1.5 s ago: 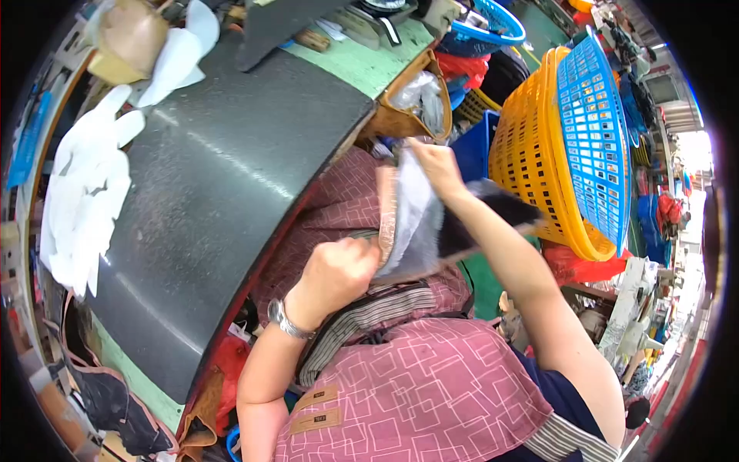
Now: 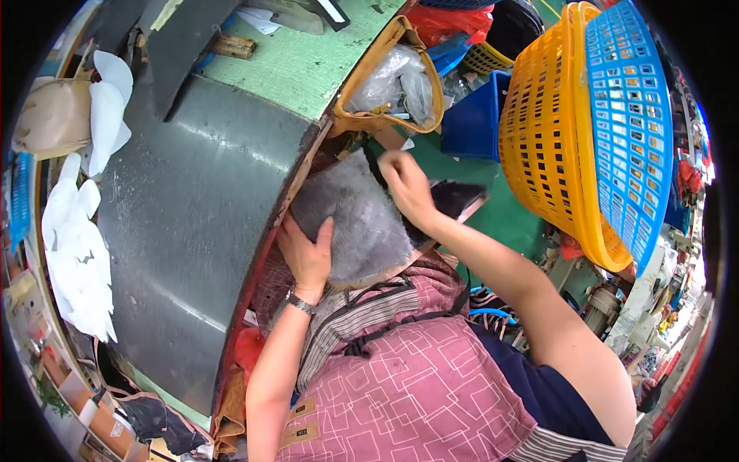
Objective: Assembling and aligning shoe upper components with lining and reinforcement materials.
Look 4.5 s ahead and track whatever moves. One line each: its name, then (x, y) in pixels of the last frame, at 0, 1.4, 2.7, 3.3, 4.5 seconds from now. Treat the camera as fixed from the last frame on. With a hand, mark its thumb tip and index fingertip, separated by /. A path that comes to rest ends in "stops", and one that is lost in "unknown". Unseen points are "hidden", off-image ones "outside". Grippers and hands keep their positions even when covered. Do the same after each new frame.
black leather boot upper with fur lining: (369, 219) (260, 144) (177, 431) outside outside
left hand: (333, 221)/(289, 199) (204, 356)/(226, 329) (235, 454)/(221, 446) outside outside
right hand: (379, 179)/(383, 168) (309, 240)/(302, 191) (164, 438)/(162, 421) outside/(231, 452) (222, 398)/(229, 396)

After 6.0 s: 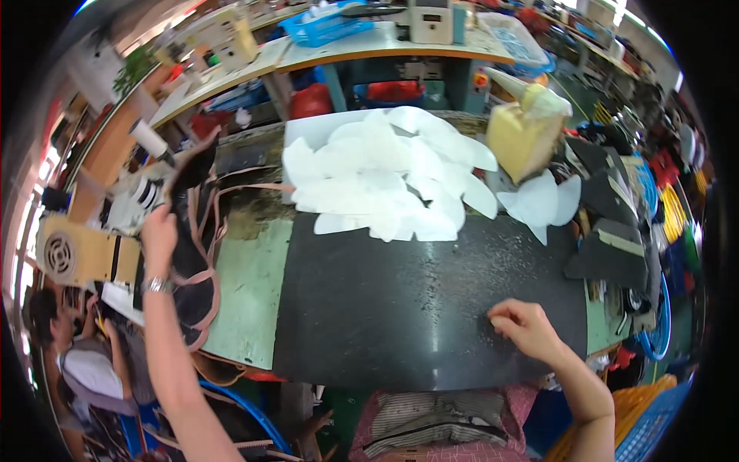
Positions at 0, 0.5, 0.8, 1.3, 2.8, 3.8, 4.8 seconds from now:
black leather boot upper with tan edging: (191, 243) (454, 312) (469, 309) (472, 319) (472, 319) (472, 319) (457, 318)
pale blue half-moon toe reinforcement: hidden (550, 194) (535, 199) (478, 317) (407, 335) (407, 335) (349, 319)
white notched heel reinforcement: hidden hidden hidden hidden (370, 192) (456, 296) (510, 348)
left hand: (180, 215)/(181, 207) (408, 374)/(424, 354) (441, 370)/(456, 351) (458, 278)/(475, 300) (357, 153)/(345, 140) (426, 313)/(440, 298) (490, 341)/(474, 342)
right hand: (493, 324)/(489, 316) (536, 228)/(537, 213) (536, 200)/(535, 181) (518, 339)/(512, 335) (391, 198)/(389, 191) (470, 221)/(443, 223) (529, 334)/(522, 324)

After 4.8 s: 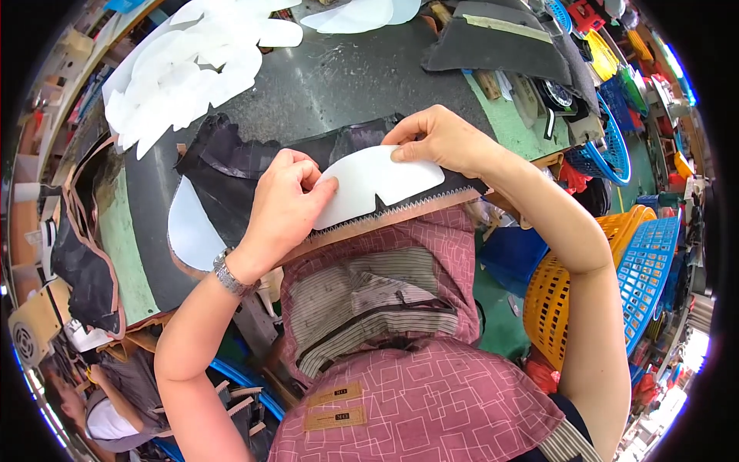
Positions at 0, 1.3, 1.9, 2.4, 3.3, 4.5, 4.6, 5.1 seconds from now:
black leather boot upper with tan edging: (318, 173) (291, 190) (399, 59) (382, 64) (398, 189) (434, 148) (423, 94) (331, 25)
pale blue half-moon toe reinforcement: (193, 228) (200, 222) (212, 185) hidden hidden hidden hidden hidden
white notched heel reinforcement: (375, 182) (355, 200) hidden hidden hidden hidden hidden hidden
left hand: (332, 181)/(316, 190) (373, 237)/(370, 221) (372, 181)/(320, 122) (296, 73)/(284, 9) (282, 47)/(276, 14) (410, 82)/(379, 65) outside/(467, 32) (109, 69)/outside
right hand: (396, 157)/(386, 148) (401, 230)/(385, 207) (460, 83)/(452, 32) (559, 66)/(571, 24) (522, 166)/(462, 119) unknown

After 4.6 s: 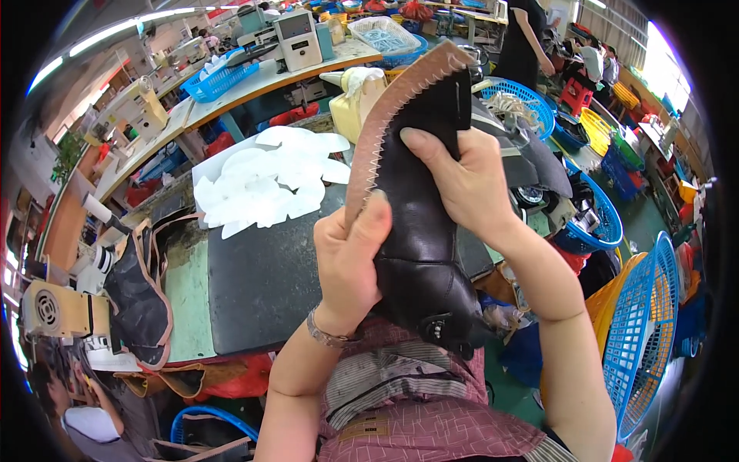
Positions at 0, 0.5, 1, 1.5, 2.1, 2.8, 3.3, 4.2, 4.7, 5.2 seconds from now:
black leather boot upper with tan edging: (418, 219) (370, 183) (399, 229) (506, 260) (514, 279) (366, 330) (347, 335) (343, 358) (348, 351) (346, 373)
dark gray fur lining piece: (496, 167) (496, 167) (496, 167) (486, 170) (401, 256) (370, 275) (416, 243) (407, 237) (400, 235) (421, 269)
left hand: (377, 195)/(405, 203) (317, 194)/(332, 171) (344, 191)/(373, 178) (482, 202)/(505, 180) (357, 270)/(368, 253) (310, 281)/(322, 275) (309, 299)/(324, 305) (303, 340)/(319, 358) (323, 382)/(325, 389) (329, 354)/(329, 350)
right hand: (405, 135)/(407, 135) (428, 180)/(413, 174) (418, 250)/(424, 230) (533, 244)/(526, 240) (553, 246)/(542, 241) (349, 313)/(352, 312) (340, 314)/(340, 311) (361, 321)/(367, 303) (358, 312)/(367, 294) (348, 348)/(351, 332)

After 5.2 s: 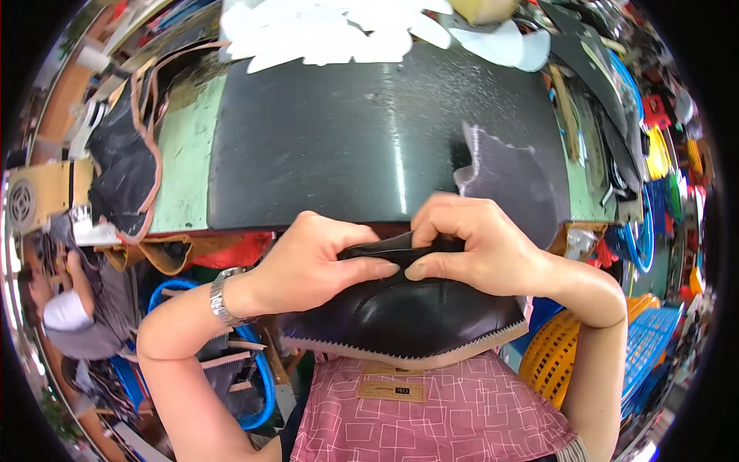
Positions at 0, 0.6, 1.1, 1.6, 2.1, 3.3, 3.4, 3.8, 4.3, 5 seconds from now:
black leather boot upper with tan edging: (404, 306) (437, 315) (451, 310) (499, 306) (535, 296) (520, 248) (528, 249) (547, 251) (543, 254) (555, 228)
dark gray fur lining piece: (508, 185) (529, 202) (545, 189) (519, 192) (542, 162) (502, 99) (543, 105) (598, 129) (595, 135) (608, 143)
left hand: (387, 271)/(382, 262) (403, 279)/(396, 271) (415, 267)/(405, 248) (409, 255)/(392, 243) (423, 239)/(433, 218) (476, 176)/(468, 152) (484, 194)/(487, 171) (526, 223)/(551, 183) (583, 185)/(548, 154) (593, 192)/(584, 159)
right hand: (418, 270)/(428, 247) (446, 291)/(456, 274) (475, 293)/(485, 277) (492, 303)/(498, 281) (481, 260)/(491, 235) (555, 159)/(524, 139) (560, 197)/(521, 161) (579, 235)/(597, 186) (581, 198)/(582, 162) (588, 190)/(631, 169)

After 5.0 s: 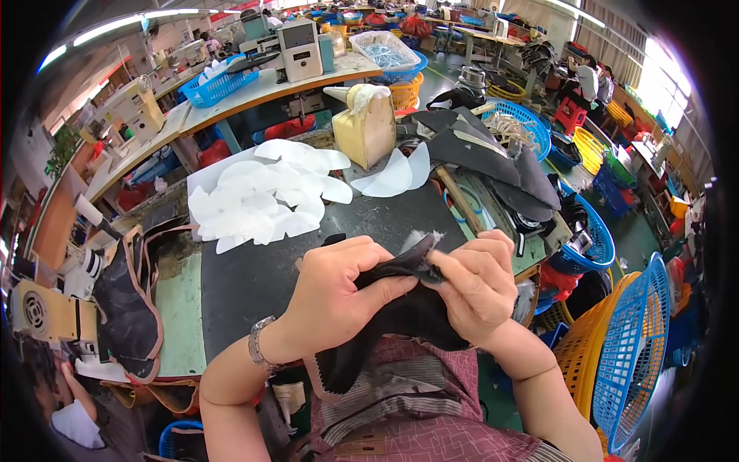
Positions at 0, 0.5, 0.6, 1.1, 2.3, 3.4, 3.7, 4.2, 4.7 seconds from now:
black leather boot upper with tan edging: (393, 318) (390, 329) (396, 329) (409, 326) (298, 279) (332, 305) (352, 320) (338, 334) (351, 325)
pale blue half-moon toe reinforcement: hidden hidden hidden hidden (248, 270) (269, 332) hidden hidden hidden
dark gray fur lining piece: (416, 248) (417, 273) (422, 260) (418, 256) (346, 241) (345, 236) (351, 282) (344, 302) (341, 316)
left hand: (409, 286)/(399, 270) (411, 306)/(397, 293) (412, 299)/(389, 295) (420, 272)/(400, 275) (350, 341)/(363, 299) (319, 250)/(327, 258) (367, 290)/(360, 260) (375, 254)/(359, 249) (371, 283)/(363, 280)
right hand: (426, 280)/(434, 254) (427, 282)/(437, 271) (428, 275)/(437, 269) (417, 266)/(420, 253) (377, 318)/(374, 311) (372, 348)/(363, 317) (370, 333)/(373, 316) (385, 316)/(369, 304) (375, 355)/(368, 347)

